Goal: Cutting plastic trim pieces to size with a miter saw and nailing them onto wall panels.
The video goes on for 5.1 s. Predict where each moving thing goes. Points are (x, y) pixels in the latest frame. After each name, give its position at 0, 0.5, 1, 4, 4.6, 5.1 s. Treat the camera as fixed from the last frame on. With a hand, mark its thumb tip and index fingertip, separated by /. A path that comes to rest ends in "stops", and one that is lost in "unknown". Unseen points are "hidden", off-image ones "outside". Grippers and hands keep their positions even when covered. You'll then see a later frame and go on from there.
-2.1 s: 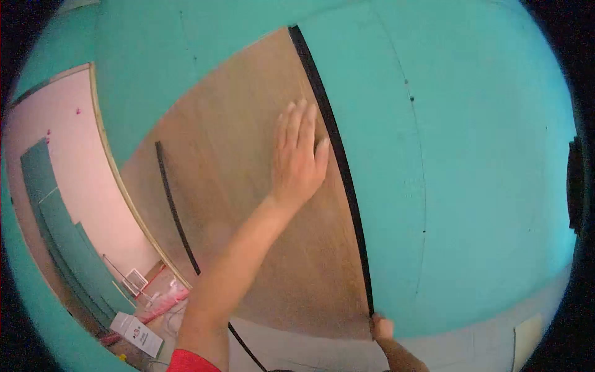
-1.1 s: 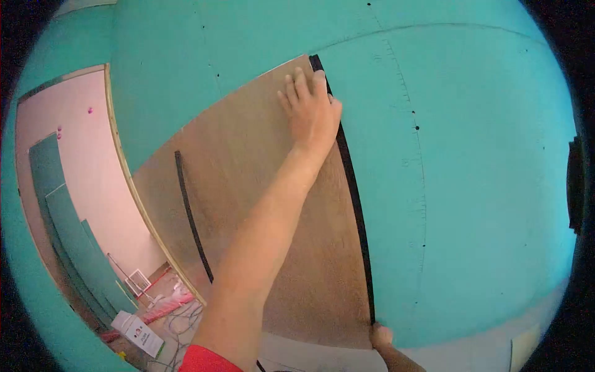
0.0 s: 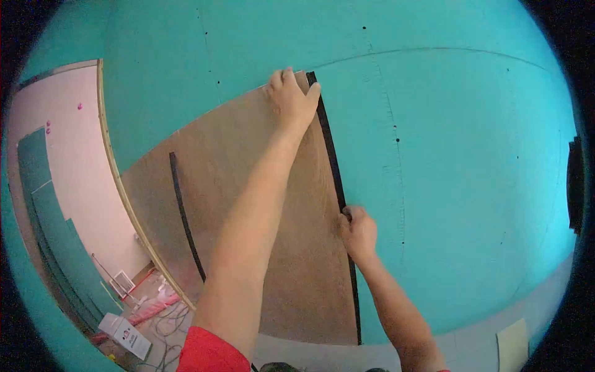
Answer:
black plastic trim strip: (342, 203) (343, 200) (342, 204) (367, 291) (363, 307) (363, 307)
right hand: (342, 217)/(347, 212) (342, 217)/(347, 213) (337, 199)/(343, 198) (325, 354)/(329, 353) outside (456, 312)/(457, 305)

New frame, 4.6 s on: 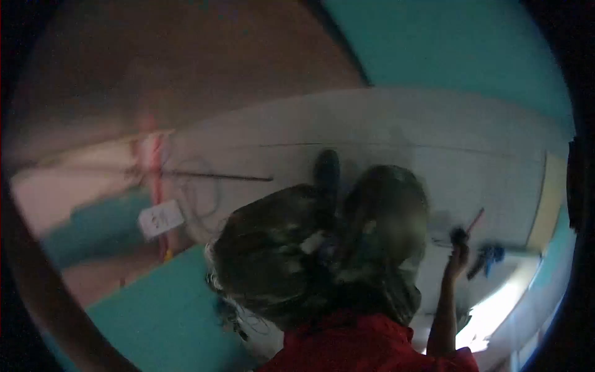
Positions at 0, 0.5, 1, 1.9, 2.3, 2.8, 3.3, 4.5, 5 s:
blue pneumatic nail gun: hidden (250, 282) (269, 254) (335, 149) (362, 138) (352, 131) (350, 131) (346, 139) (346, 139)
left hand: (393, 24)/outside (193, 229)/(190, 216) (330, 257)/(329, 249) (308, 200)/(317, 164) (309, 88)/(331, 75) (315, 85)/(343, 72) (323, 88)/(350, 71) (300, 49)/(340, 29) (312, 51)/(352, 31)
right hand: (456, 243)/(458, 236) (516, 93)/(513, 76) (485, 100)/(479, 75) (341, 148)/(319, 147) (365, 136)/(362, 141) (353, 131)/(349, 136) (354, 132)/(350, 136) (333, 152)/(334, 134) (330, 157)/(334, 137)

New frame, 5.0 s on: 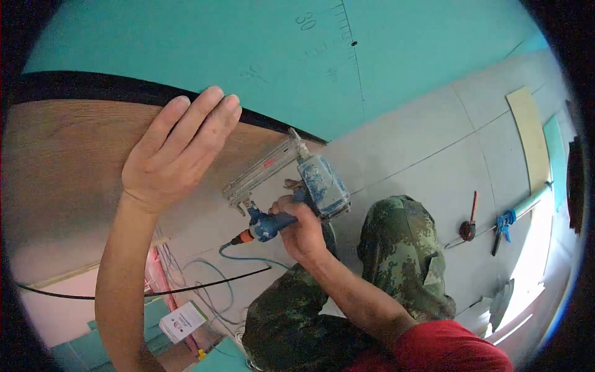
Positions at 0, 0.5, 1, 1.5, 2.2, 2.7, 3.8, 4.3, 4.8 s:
blue pneumatic nail gun: (290, 186) (299, 194) (305, 179) (287, 176) (353, 159) (267, 54) (212, 78) hidden hidden
left hand: (212, 134)/(229, 106) (214, 130)/(237, 102) (123, 111)/(145, 62) (125, 113)/(147, 58) (132, 93)/(155, 47) unknown
right hand: (286, 206)/(286, 188) (299, 212)/(296, 201) (296, 226)/(296, 197) (286, 228)/(275, 221) (346, 198)/(337, 208) (238, 155)/(253, 155) (200, 170)/(214, 176) unknown

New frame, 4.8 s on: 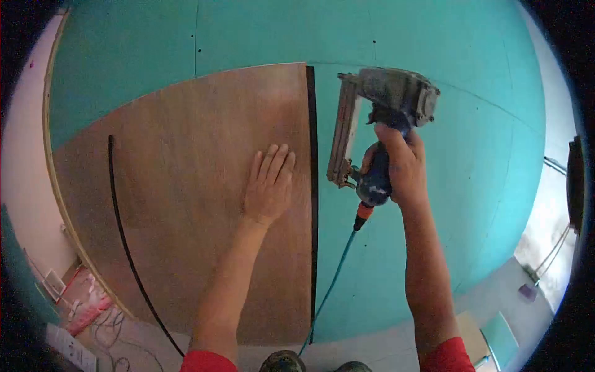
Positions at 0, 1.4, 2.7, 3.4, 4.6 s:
blue pneumatic nail gun: (381, 126) (392, 157) (346, 230) (410, 281) (407, 315)
left hand: (287, 176)/(293, 155) (289, 183)/(294, 163) (291, 176)/(297, 157) (279, 175)/(283, 157) (221, 296)/(204, 275)
right hand: (380, 128)/(379, 133) (383, 164)/(381, 166) (339, 242)/(339, 239) (416, 288)/(412, 288) (427, 313)/(421, 308)

